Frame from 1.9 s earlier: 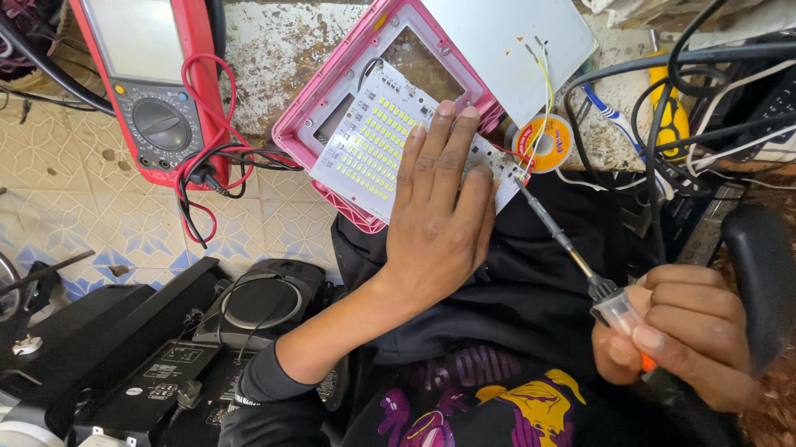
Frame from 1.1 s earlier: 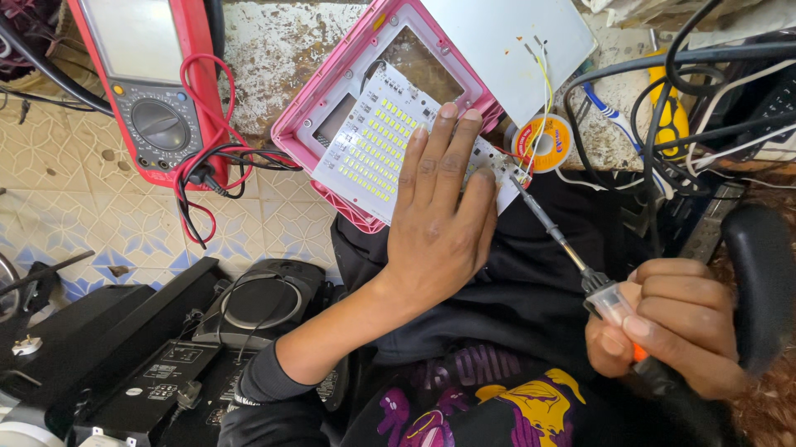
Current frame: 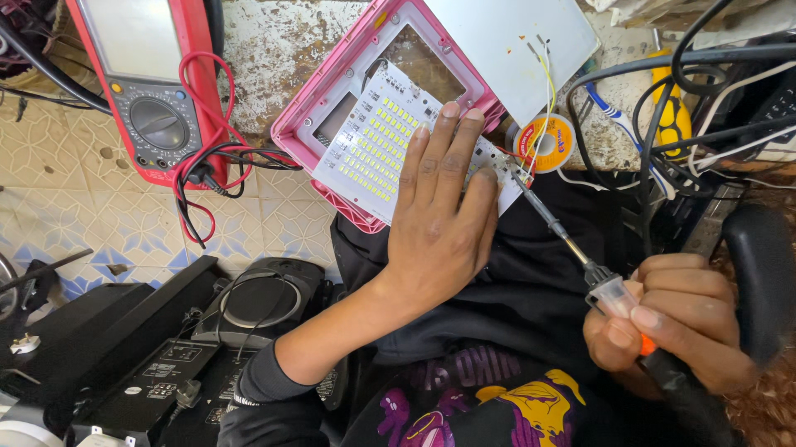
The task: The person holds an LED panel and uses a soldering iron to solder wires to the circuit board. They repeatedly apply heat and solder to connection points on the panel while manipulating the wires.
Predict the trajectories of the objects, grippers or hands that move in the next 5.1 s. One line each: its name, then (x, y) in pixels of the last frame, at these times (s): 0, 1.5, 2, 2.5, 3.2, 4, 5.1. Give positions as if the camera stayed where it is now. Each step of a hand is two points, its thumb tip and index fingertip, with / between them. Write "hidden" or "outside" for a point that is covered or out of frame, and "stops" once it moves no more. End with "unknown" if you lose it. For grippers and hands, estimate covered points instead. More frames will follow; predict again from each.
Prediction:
soldering iron with orange and black handle: (606, 287) (656, 288) (737, 277) (653, 281) (635, 276) (628, 276) (614, 282)
right hand: (622, 316)/(652, 321) (709, 338)/(692, 327) (754, 301)/(765, 312) (686, 322)/(697, 310) (669, 325)/(680, 310) (639, 332)/(671, 310) (617, 319)/(647, 303)

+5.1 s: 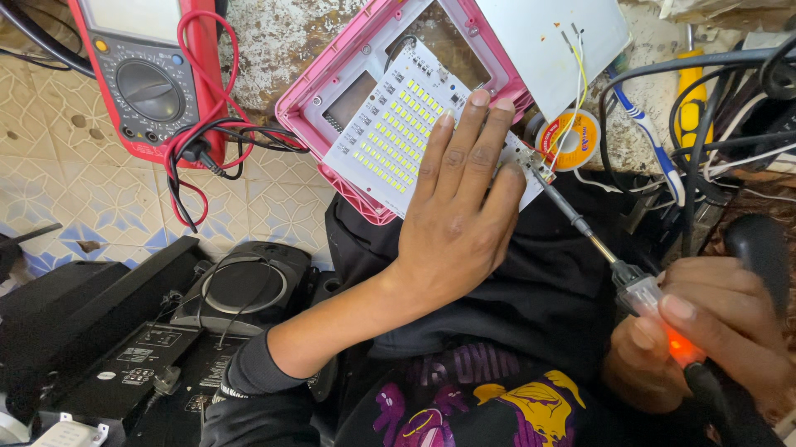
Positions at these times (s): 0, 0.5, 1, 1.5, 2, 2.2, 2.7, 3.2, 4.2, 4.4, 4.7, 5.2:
soldering iron with orange and black handle: (634, 286) (618, 289) (612, 287) (609, 286) (612, 301) (609, 303) (611, 303) (605, 291) stops
right hand: (636, 323)/(666, 308) (617, 326)/(646, 313) (611, 321)/(638, 311) (608, 322)/(635, 311) (609, 331)/(636, 324) (608, 334)/(633, 327) (611, 334)/(642, 332) (604, 324)/(626, 313) stops

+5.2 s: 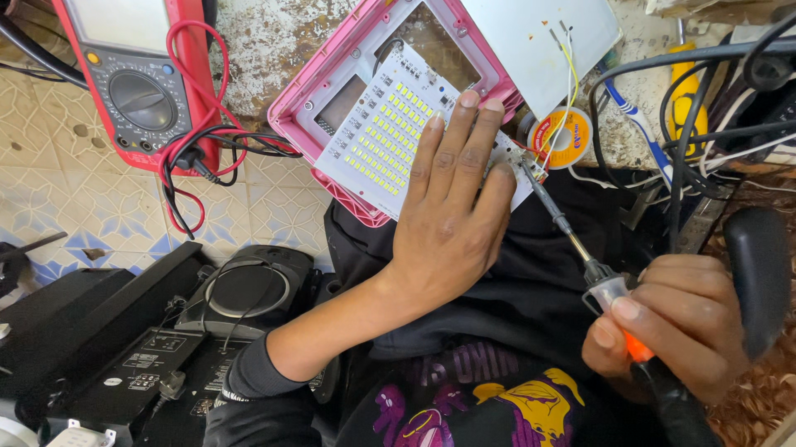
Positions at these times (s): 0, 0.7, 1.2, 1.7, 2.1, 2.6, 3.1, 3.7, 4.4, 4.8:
soldering iron with orange and black handle: (603, 284) (604, 282) (602, 284) (603, 284) (599, 285) (604, 294) (608, 294) (620, 300) stops
right hand: (601, 320)/(620, 311) (602, 318)/(618, 306) (600, 323)/(616, 309) (601, 326)/(618, 311) (595, 332)/(609, 312) (600, 339)/(613, 321) (606, 338)/(623, 324) (620, 344)/(635, 327) stops

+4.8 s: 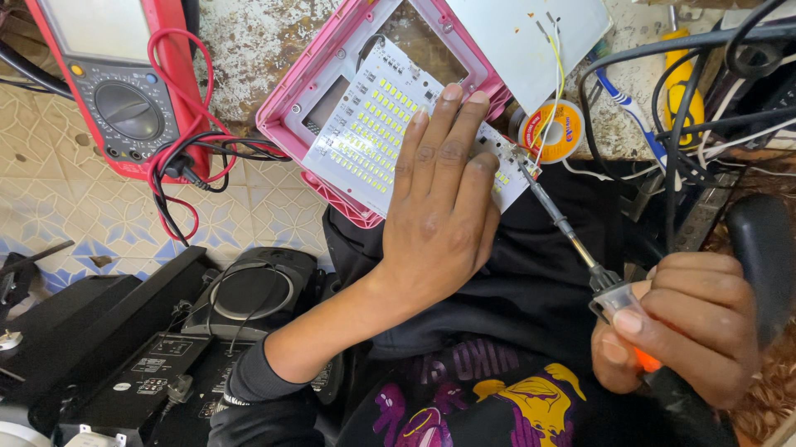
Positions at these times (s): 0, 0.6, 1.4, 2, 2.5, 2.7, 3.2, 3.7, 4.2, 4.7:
soldering iron with orange and black handle: (611, 292) (629, 311) (641, 316) (636, 313) (638, 312) (638, 311) (632, 306) (628, 303) (620, 302) (620, 305)
white LED circuit board with wires: (413, 135) (399, 136) (396, 133) (396, 134) (395, 134) (394, 135) (395, 136) (394, 136) (396, 138) (403, 141)
left hand: (481, 175)/(491, 163) (454, 160)/(465, 153) (449, 165)/(462, 158) (448, 170)/(461, 164) (451, 171)/(463, 166) (454, 173)/(465, 168) (455, 176)/(467, 169) (454, 175)/(467, 168) (453, 173)/(468, 169) (460, 171)/(475, 161)
right hand: (614, 334)/(624, 316) (660, 374)/(663, 352) (681, 397)/(692, 367) (672, 392)/(678, 357) (676, 388)/(690, 358) (678, 392)/(687, 356) (671, 379)/(675, 347) (660, 376)/(664, 339) (651, 366)/(655, 337) (649, 373)/(647, 333)

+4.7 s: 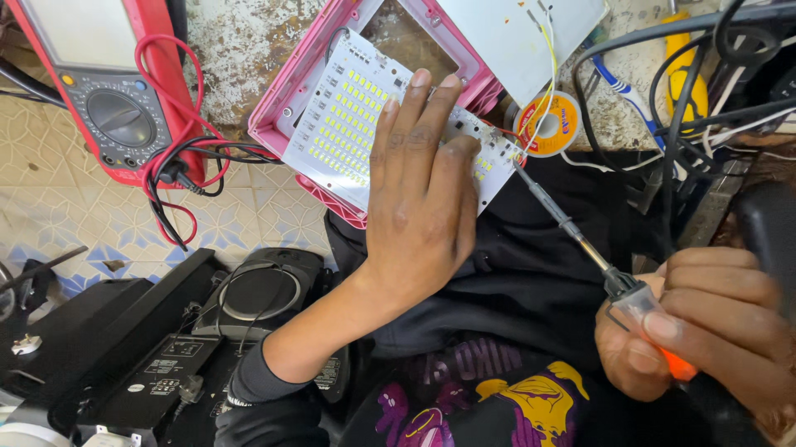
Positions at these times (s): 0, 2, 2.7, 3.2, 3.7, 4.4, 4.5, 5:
white LED circuit board with wires: (396, 132) (391, 170) (385, 167) (383, 163) (387, 162) (390, 155) stops
left hand: (455, 161)/(471, 150) (476, 186)/(473, 176) (474, 188)/(470, 176) (467, 187)/(473, 170) (476, 178)/(473, 168) (483, 175)/(477, 165) (488, 178)/(477, 168) (479, 175)/(474, 163)

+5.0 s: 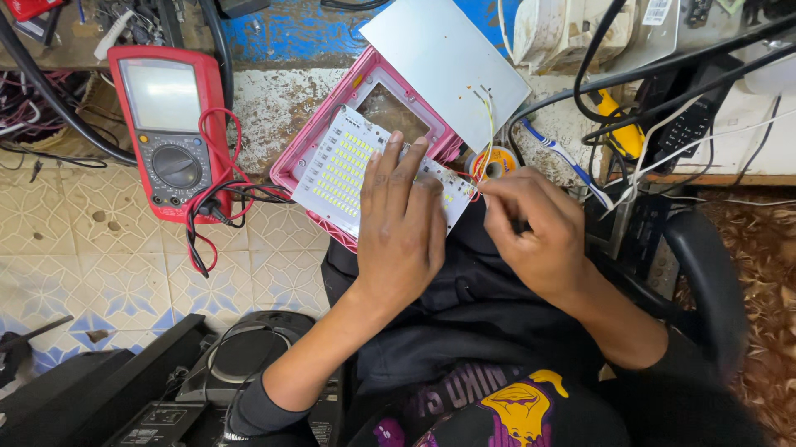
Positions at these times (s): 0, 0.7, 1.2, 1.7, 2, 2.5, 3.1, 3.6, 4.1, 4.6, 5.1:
right hand: (489, 189)/(478, 183) (478, 190)/(461, 184) (476, 189)/(460, 185) (475, 190)/(458, 184) (474, 188)/(459, 185) (475, 189)/(459, 184) (474, 189)/(459, 183) (486, 179)/(470, 169) (478, 187)/(467, 182) (507, 183)/(509, 180) (553, 134)/(543, 122)

